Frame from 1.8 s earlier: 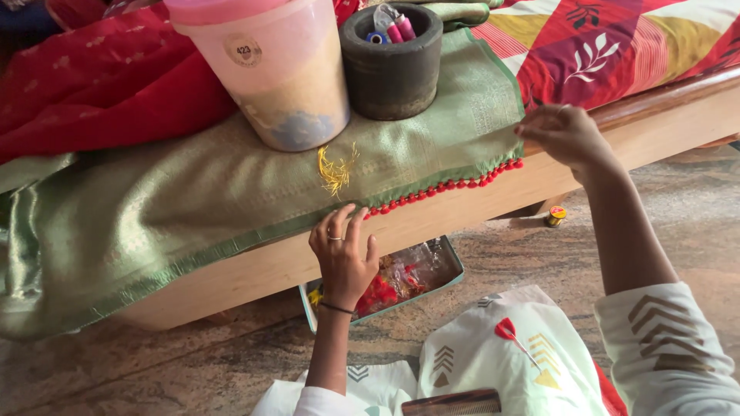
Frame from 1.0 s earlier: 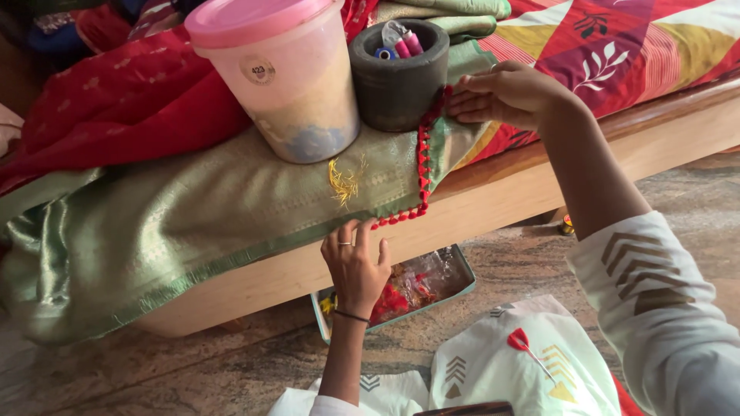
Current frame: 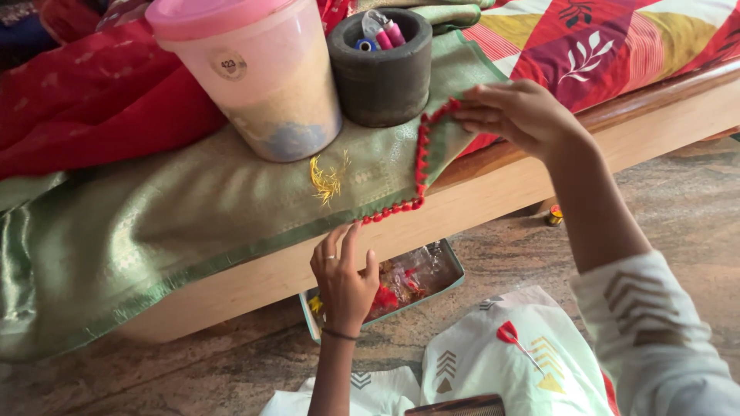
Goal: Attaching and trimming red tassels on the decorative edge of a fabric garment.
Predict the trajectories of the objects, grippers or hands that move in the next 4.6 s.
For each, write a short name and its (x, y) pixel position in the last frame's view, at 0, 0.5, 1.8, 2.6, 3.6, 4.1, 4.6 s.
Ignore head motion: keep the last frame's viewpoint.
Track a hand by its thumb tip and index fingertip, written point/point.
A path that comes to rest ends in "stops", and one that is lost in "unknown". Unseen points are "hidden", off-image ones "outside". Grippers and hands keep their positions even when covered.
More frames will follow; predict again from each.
green fabric with red tassels: (272, 196) (265, 188) (275, 178) (548, 143) stops
long red thread bundle: hidden hidden hidden (720, 392) (720, 392) (721, 390) outside
left hand: (371, 251)/(357, 223) (364, 329)/(359, 314) (369, 347)/(367, 340) (379, 343)/(376, 337) unknown
right hand: (482, 85)/(465, 98) (527, 141)/(527, 131) (497, 157)/(491, 157) (522, 265)/(521, 257) (735, 413)/(731, 408) (733, 395)/(731, 391) outside

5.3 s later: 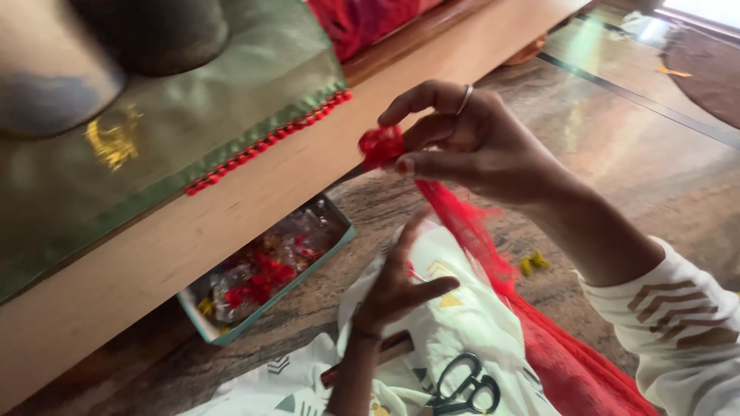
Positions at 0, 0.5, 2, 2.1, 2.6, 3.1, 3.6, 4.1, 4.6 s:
long red thread bundle: (434, 191) (429, 210) (370, 306) (369, 302) (318, 337) (332, 364) (318, 381) (295, 378) (299, 368)
left hand: (457, 282)/(428, 211) (394, 307)/(402, 292) (233, 314)/(230, 311) (224, 312)/(222, 309) (155, 350)/(152, 346) outside outside outside outside
right hand: (409, 162)/(393, 117) (427, 144)/(424, 127) (482, 263)/(474, 256) (469, 258)/(461, 248) (408, 310)/(399, 306) (484, 289)/(480, 281) outside (458, 289)/(459, 298) (447, 269)/(445, 275)

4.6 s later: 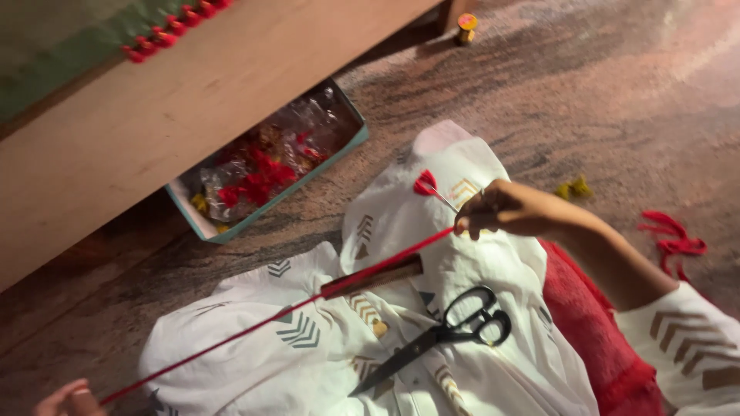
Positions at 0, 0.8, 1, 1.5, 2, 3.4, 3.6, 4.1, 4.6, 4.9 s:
long red thread bundle: (289, 310) (316, 268) (205, 345) (181, 368) (207, 343) (309, 280) (299, 288) (323, 274) (328, 284) (370, 260)
brown comb: (372, 277) (372, 277) (372, 277) (372, 277) (372, 277) (356, 297) (363, 294) (471, 201) (457, 188) (474, 186)
left hand: (84, 378)/(87, 387) (292, 243)/(285, 241) (246, 229)/(238, 223) (247, 215)/(236, 204) (263, 167)/(250, 155) (358, 209)/(352, 199) (356, 207)/(351, 195) (368, 224)/(365, 217) (368, 239)/(365, 233) (363, 245)/(360, 240)
right hand: (463, 223)/(458, 229) (434, 213)/(437, 212) (436, 212)/(444, 206) (524, 219)/(530, 217) (360, 218)/(350, 224) (371, 305)/(365, 284) (391, 296)/(377, 282) (481, 211)/(473, 191) (485, 193)/(481, 180) (500, 184)/(495, 174)

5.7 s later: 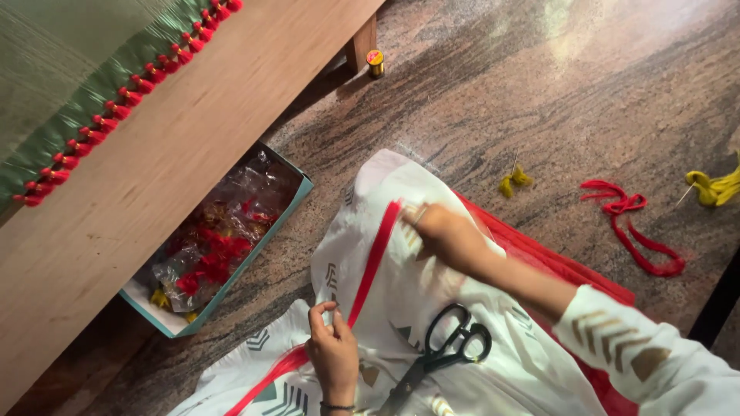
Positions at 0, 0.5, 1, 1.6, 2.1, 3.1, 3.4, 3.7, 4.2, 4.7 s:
long red thread bundle: (350, 321) (352, 322) (276, 376) (263, 385) (273, 376) (281, 361) (277, 367) (280, 382) outside outside
brown comb: (416, 220) (419, 220) (437, 317) stops
left hand: (338, 313)/(333, 306) (338, 313)/(327, 302) (301, 283)/(290, 271) (283, 304)/(274, 296) (302, 301)/(298, 293) (387, 309)/(377, 308) (392, 318)/(380, 314) (400, 339)/(392, 324) (422, 360)/(421, 346) (347, 347)/(340, 338)
right hand: (414, 235)/(407, 219) (438, 226)/(426, 219) (334, 315)/(322, 305) (403, 245)/(399, 246) (399, 244)/(393, 246) (393, 311)/(384, 307) (396, 315)/(386, 312) (404, 322)/(397, 315) (428, 339)/(421, 331) (374, 212)/(368, 211)

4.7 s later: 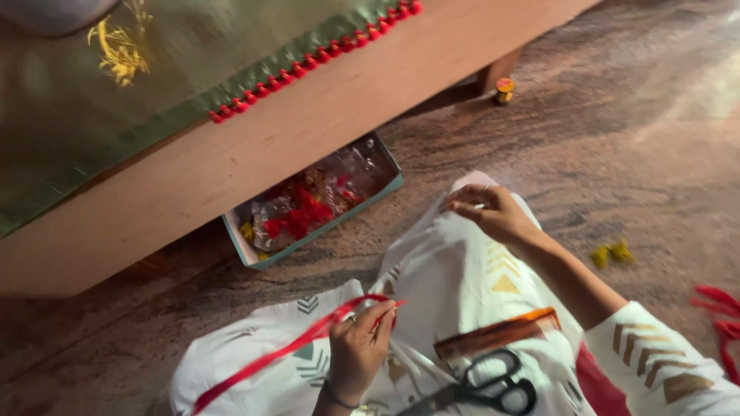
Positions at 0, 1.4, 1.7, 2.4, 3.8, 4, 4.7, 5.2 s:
long red thread bundle: (306, 337) hidden (380, 301) (382, 279) (313, 302) (313, 311) (301, 353) (314, 349)
clear plastic needle box: hidden hidden hidden (430, 125) (442, 138) stops
small glue bottle with yellow cap: hidden hidden hidden (426, 149) (454, 109) stops
steel sewing needle: hidden hidden hidden hidden hidden hidden (406, 248) (414, 266)
right hand: (455, 207)/(448, 204) (399, 100)/(395, 89) (407, 127)/(404, 117) (439, 149)/(430, 143) (452, 157)/(442, 146) (450, 166)/(445, 163) (428, 236)/(418, 217) (428, 267)/(432, 266)

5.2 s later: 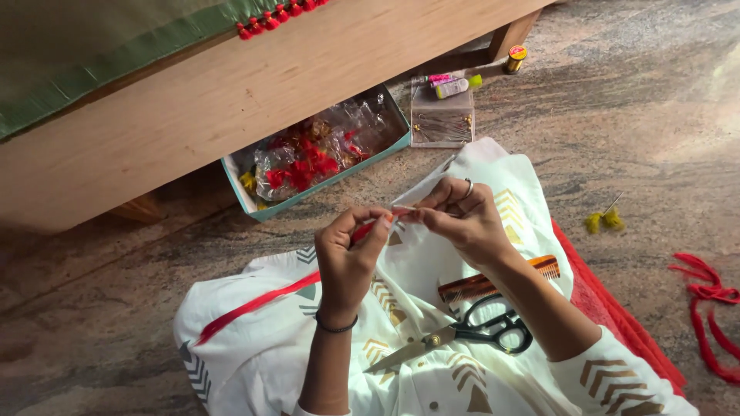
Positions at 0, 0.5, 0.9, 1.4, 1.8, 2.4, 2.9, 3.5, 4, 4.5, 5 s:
steel sewing needle: (407, 213) (414, 226) (390, 224) (377, 220) (376, 227) (377, 228) hidden hidden (387, 224) hidden hidden
left hand: (386, 219)/(389, 218) (380, 231)/(380, 233) (369, 226)/(372, 224) (357, 218)/(366, 220) (359, 219)/(366, 220) (345, 211)/(370, 225) (386, 226)/(373, 211) (384, 216)/(378, 204) (374, 204)/(373, 208) (405, 231)/(383, 208) (413, 231)/(375, 225)
right hand: (420, 215)/(425, 215) (412, 234)/(418, 234) (401, 231)/(406, 233) (387, 227)/(388, 230) (386, 228)/(380, 214) (385, 219)/(380, 213) (386, 213)/(385, 219) (387, 207)/(388, 215) (393, 205)/(392, 197) (395, 212)/(395, 214) (394, 213)/(397, 215)

